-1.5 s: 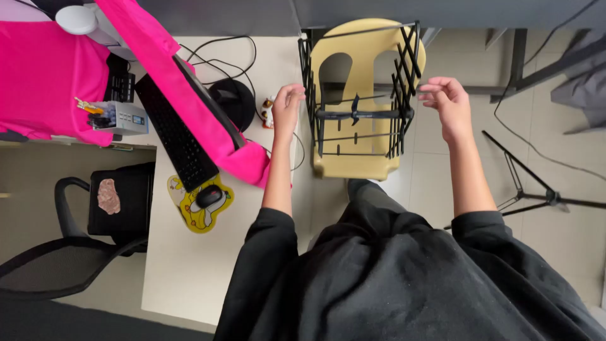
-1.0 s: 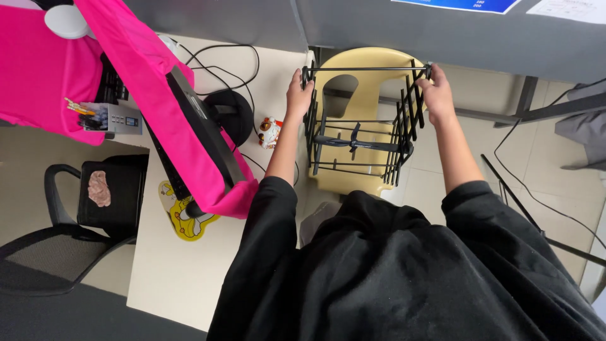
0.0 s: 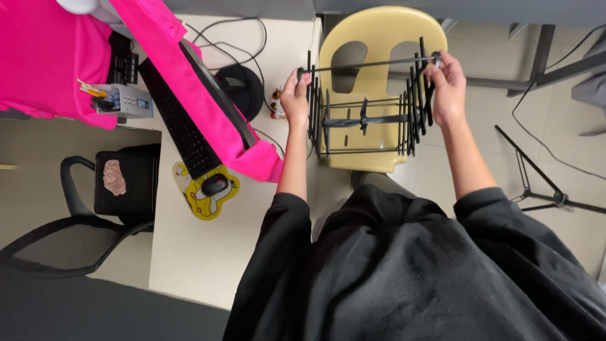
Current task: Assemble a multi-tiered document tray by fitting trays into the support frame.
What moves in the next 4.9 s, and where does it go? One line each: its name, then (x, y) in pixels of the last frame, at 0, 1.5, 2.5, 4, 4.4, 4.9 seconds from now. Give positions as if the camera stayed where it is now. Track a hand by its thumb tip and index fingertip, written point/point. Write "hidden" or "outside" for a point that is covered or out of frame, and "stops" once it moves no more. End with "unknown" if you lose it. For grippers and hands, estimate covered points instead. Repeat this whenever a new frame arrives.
black metal tray support frame: (369, 93) (373, 90) (380, 120) (328, 200) (255, 228) (215, 217)
left hand: (302, 80)/(299, 68) (304, 65)/(299, 53) (275, 105)/(283, 105) (240, 211)/(248, 208) (179, 251)/(187, 256) (142, 216)/(156, 218)
right hand: (433, 67)/(439, 50) (447, 64)/(448, 52) (493, 90)/(500, 76) (416, 172)/(419, 152) (330, 198)/(332, 179) (277, 191)/(279, 175)

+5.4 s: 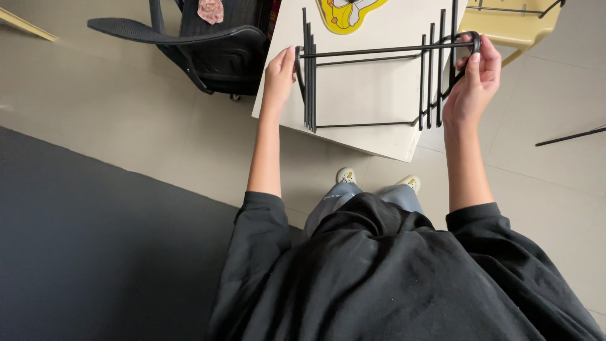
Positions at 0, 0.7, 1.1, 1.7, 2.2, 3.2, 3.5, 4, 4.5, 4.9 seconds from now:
left hand: (292, 48)/(303, 58) (293, 36)/(302, 53) (291, 36)/(298, 51) (293, 38)/(295, 52) (291, 41)/(297, 51) (303, 45)/(306, 57) (301, 43)/(307, 55) (298, 45)/(307, 47) (381, 71)/(376, 64) (462, 82)/(442, 67)
right hand: (476, 53)/(482, 35) (472, 48)/(479, 31) (471, 45)/(476, 30) (474, 46)/(480, 32) (473, 48)/(478, 34) (321, 55)/(320, 40) (318, 51)/(317, 49) (319, 55)/(313, 47) (488, 52)/(488, 47) (474, 69)/(469, 69)

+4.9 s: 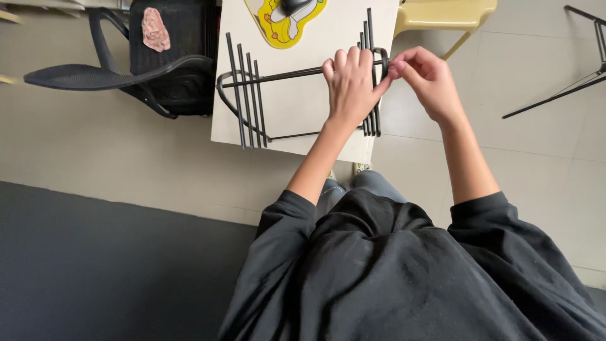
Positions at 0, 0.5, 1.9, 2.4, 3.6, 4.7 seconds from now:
black metal tray support frame: (305, 90) (298, 87) (301, 87) (300, 90) (301, 87) (301, 113)
left hand: (391, 76)/(369, 65) (384, 77)/(364, 64) (388, 80)/(366, 63) (387, 80)/(366, 70) (394, 77)/(371, 60) (283, 149)/(267, 137)
right hand: (399, 62)/(395, 62) (385, 63)/(388, 72) (391, 58)/(395, 72) (387, 64)/(388, 72) (394, 59)/(393, 65) (327, 132)/(323, 118)

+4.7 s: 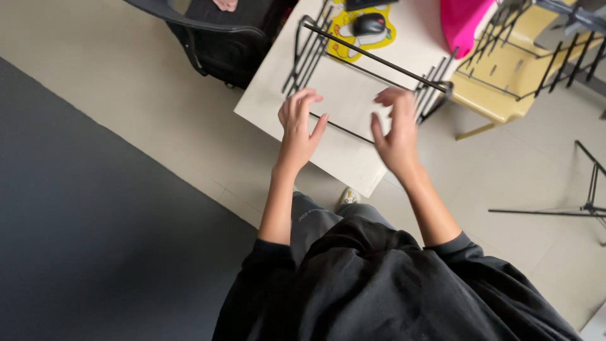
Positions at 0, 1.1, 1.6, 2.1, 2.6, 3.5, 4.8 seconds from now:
left hand: (327, 117)/(320, 98) (187, 119)/(181, 108) (148, 35)/(142, 24) outside outside outside outside
right hand: (375, 117)/(380, 101) (199, 98)/(192, 83) (153, 21)/(146, 8) outside outside outside outside

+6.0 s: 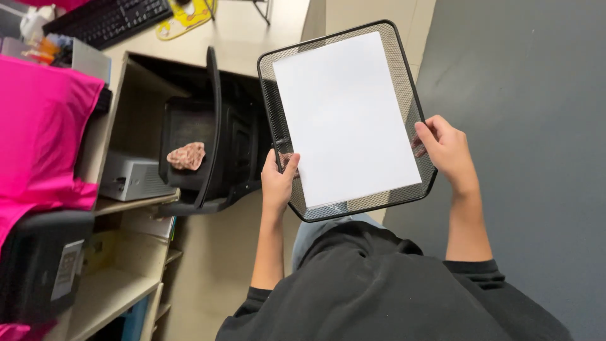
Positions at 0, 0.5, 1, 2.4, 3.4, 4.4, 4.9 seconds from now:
black mesh tray with white paper: (347, 121) (373, 59) (393, 35) (430, 19) (426, 25) (418, 30) (407, 34)
left hand: (297, 155)/(293, 156) (315, 93)/(314, 102) (331, 90)/(335, 102) (360, 86)/(363, 86) (359, 92)/(361, 91) (352, 91)/(352, 92) (353, 92)/(339, 99)
right hand: (418, 123)/(419, 133) (431, 53)/(436, 60) (462, 3)/(449, 35) outside outside outside outside

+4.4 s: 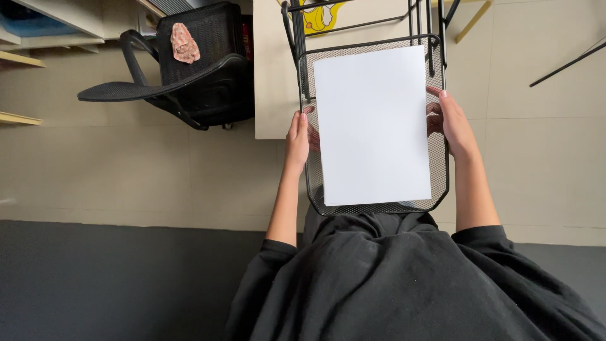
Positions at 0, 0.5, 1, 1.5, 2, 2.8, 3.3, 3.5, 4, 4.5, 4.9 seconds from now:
black metal tray support frame: (365, 28) (365, 28) (365, 28) (365, 28) (372, 53) (375, 57) (373, 62) (375, 64) (376, 58) (370, 57) (368, 57)
black mesh tray with white paper: (372, 126) (367, 119) (366, 114) (369, 114) (371, 107) (371, 102) (370, 98) (371, 95) (372, 80) (367, 71) (367, 71)
left hand: (302, 115)/(308, 112) (304, 116)/(294, 107) (305, 115)/(285, 92) (307, 115)/(291, 87) (311, 103)/(291, 73) (310, 96)/(294, 82) (311, 92)/(295, 82) (313, 93)/(294, 77) (313, 95)/(292, 71) (309, 85)/(290, 76) (311, 102)/(288, 73)
right hand: (444, 92)/(425, 90) (427, 106)/(444, 78) (423, 106)/(451, 59) (426, 106)/(449, 58) (429, 99)/(449, 50) (430, 85)/(453, 59) (429, 79)/(453, 60) (431, 85)/(456, 54) (433, 84)/(454, 47) (429, 69)/(450, 55) (429, 93)/(448, 54)

